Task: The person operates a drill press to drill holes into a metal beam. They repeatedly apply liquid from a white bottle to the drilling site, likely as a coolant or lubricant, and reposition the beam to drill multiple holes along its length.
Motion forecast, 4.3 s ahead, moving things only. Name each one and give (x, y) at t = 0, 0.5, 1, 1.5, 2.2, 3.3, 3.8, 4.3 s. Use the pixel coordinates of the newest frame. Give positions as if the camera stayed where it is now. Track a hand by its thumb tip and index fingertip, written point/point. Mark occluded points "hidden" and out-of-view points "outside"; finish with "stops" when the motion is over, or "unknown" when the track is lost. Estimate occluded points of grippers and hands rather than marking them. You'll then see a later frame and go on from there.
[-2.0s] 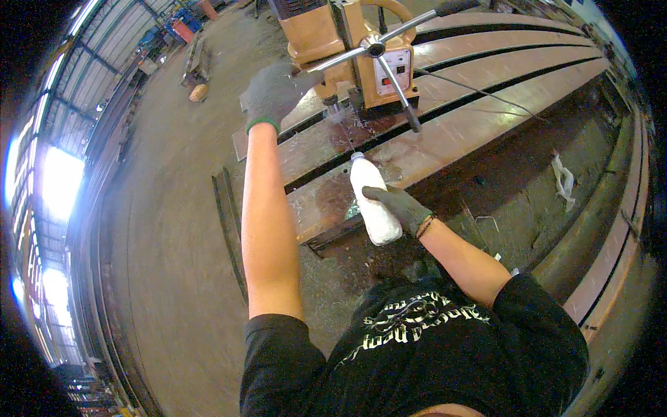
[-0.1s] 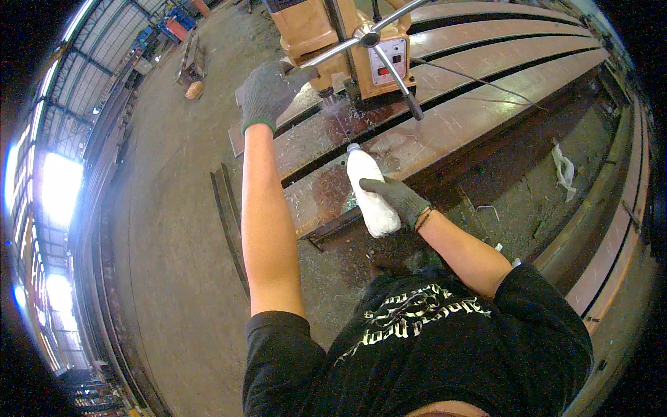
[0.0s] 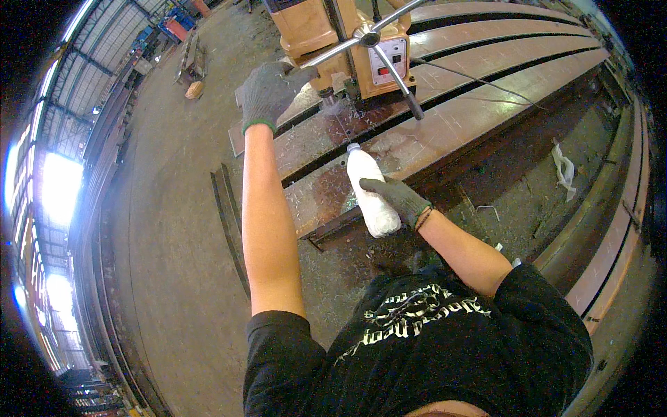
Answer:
white plastic bottle: (372, 192) (372, 191) (373, 189) (377, 189) (376, 193) (414, 174) (495, 86) (496, 86)
three-spoke drill feed handle: (370, 39) (369, 37) (365, 38) (365, 38) (359, 39) (368, 40) (343, 47) (350, 47)
left hand: (315, 72)/(291, 76) (316, 71)/(290, 82) (316, 13)/(291, 3) (304, 43)/(273, 41) (309, 72)/(283, 86) outside (481, 59)/(468, 46) (486, 61)/(474, 50)
right hand: (361, 182)/(362, 188) (361, 181)/(361, 187) (362, 179)/(360, 181) (365, 180)/(363, 182) (366, 184)/(363, 189) (401, 183)/(405, 160) (477, 85)/(500, 78) (482, 99)/(503, 93)

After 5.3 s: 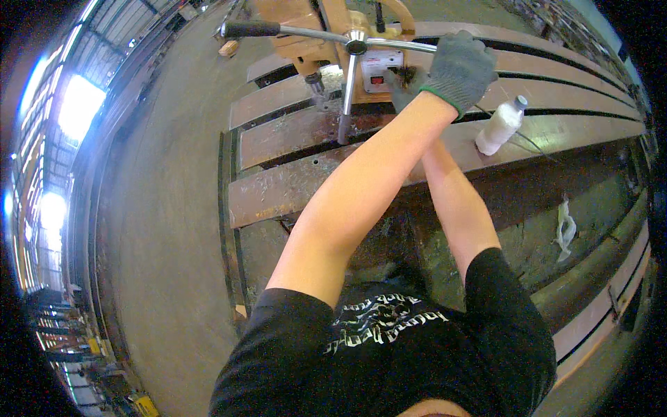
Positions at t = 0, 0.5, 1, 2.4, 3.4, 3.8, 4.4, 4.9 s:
three-spoke drill feed handle: (355, 46) (359, 46) (368, 39) (328, 52) stops
left hand: (489, 74)/(480, 61) (495, 56)/(485, 46) (495, 43)/(486, 32) (301, 107)/(282, 95) (337, 64)/(329, 46) (329, 71)/(324, 52) (331, 69)/(327, 53) (341, 71)/(336, 60)
right hand: (384, 87)/(397, 74) (352, 130)/(361, 117) (422, 92)/(431, 86) (389, 75)/(391, 78) (389, 78)/(395, 78) (384, 71)/(392, 71) stops

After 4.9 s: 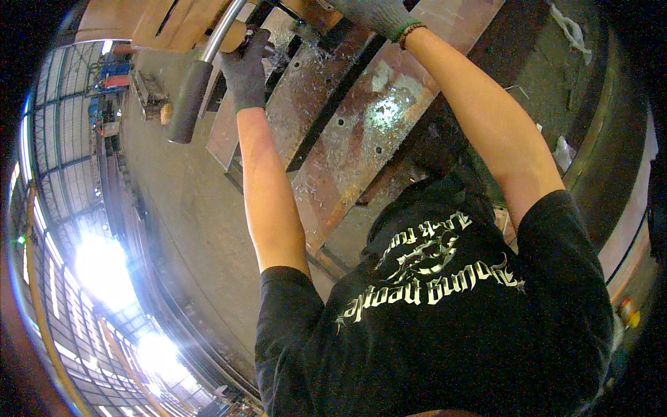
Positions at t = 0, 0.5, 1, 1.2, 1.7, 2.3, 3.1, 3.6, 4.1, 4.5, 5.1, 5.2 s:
left hand: (268, 33)/(252, 29) (267, 30)/(251, 28) (268, 29)/(253, 27) (267, 31)/(251, 29) (270, 32)/(250, 31) (265, 32)/(248, 39) (285, 47)/(271, 46) (292, 50)/(279, 52) (275, 80)/(270, 85) (297, 45)/(286, 48) (297, 65)/(291, 71) (295, 64)/(291, 70)

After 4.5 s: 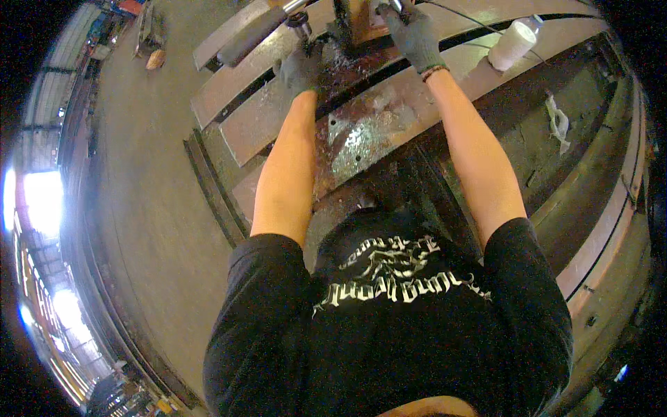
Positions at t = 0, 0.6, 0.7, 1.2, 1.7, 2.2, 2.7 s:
three-spoke drill feed handle: (300, 4) (300, 4) (300, 4) (300, 4) (300, 4) outside outside
left hand: (320, 47)/(308, 45) (313, 63)/(303, 67) (312, 62)/(304, 66) (289, 86)/(276, 81) (318, 49)/(309, 47) (261, 85)/(255, 86) (195, 221)/(205, 222)
right hand: (383, 11)/(385, 10) (379, 16)/(388, 16) (380, 16)/(389, 14) (382, 17)/(389, 18) (380, 13)/(388, 13) (398, 12)/(408, 10) outside

